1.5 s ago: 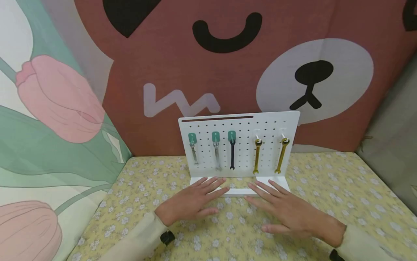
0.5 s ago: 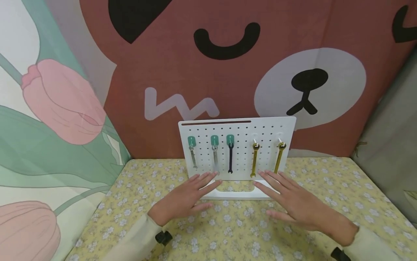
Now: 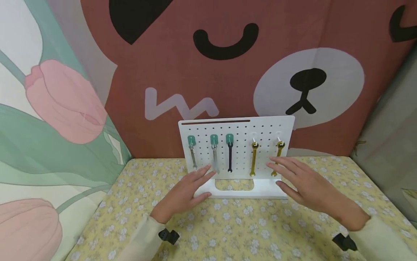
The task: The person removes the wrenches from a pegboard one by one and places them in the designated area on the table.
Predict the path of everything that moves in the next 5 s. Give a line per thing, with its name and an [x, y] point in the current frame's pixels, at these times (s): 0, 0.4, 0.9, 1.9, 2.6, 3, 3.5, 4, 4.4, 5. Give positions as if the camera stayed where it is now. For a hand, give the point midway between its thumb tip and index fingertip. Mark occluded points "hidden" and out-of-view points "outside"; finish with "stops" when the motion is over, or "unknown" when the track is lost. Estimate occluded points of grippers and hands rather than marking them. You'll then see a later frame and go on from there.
small silver wrench: [194, 157] [194, 157] [194, 157] [194, 157] [194, 160] [194, 163] [192, 164] stops
left hand: [215, 184] [209, 176] [193, 167] [195, 162] stops
right hand: [273, 175] [283, 157] [285, 136] [294, 119] stops

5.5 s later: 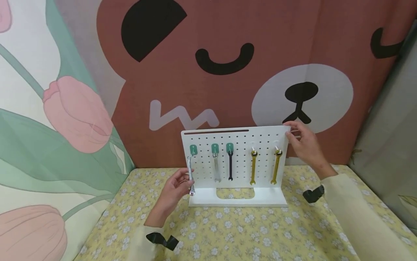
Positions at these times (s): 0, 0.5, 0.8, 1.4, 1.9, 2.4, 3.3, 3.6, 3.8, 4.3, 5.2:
small silver wrench: [190, 176] [178, 186] [177, 193] [178, 202] stops
left hand: [194, 176] [182, 187] [179, 193] [181, 201] [180, 204] [181, 205] [182, 205] [183, 204] [184, 203] [195, 193] [215, 174]

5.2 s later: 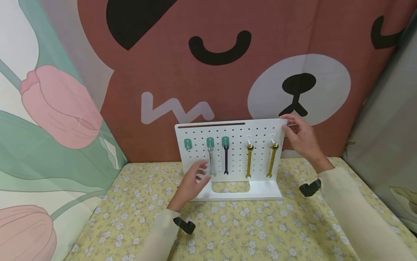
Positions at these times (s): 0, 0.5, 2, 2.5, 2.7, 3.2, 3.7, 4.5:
large silver wrench: [212, 162] [212, 162] [214, 170] stops
left hand: [211, 169] [213, 166] [217, 175] [217, 173] stops

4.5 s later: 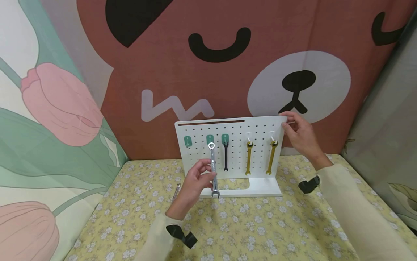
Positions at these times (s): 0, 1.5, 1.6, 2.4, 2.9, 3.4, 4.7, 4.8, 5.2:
large silver wrench: [214, 170] [172, 188] [169, 190] [163, 192] [163, 194] [163, 196] stops
left hand: [216, 169] [175, 184] [173, 185] [167, 188] [166, 189] [166, 192] stops

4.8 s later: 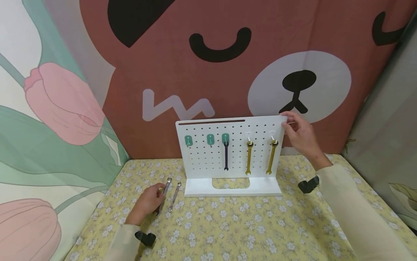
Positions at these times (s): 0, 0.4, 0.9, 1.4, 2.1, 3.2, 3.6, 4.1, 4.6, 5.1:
left hand: [167, 192] [168, 192] [175, 187] [191, 182] [211, 173] [228, 163] [231, 161] [229, 159] [232, 164] [232, 165]

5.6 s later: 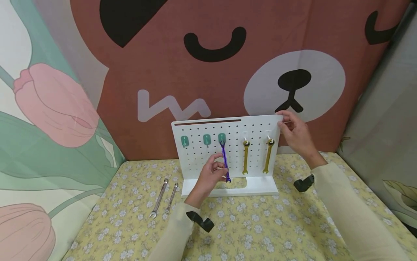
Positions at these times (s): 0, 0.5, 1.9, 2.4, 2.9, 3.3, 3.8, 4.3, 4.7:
purple wrench: [225, 162] [225, 163] [226, 164] [227, 162] [224, 164] [215, 170] [197, 178] [180, 182] [168, 186]
left hand: [228, 163] [228, 162] [229, 164] [230, 162] [228, 164] [219, 170] [200, 177] [183, 180] [172, 183]

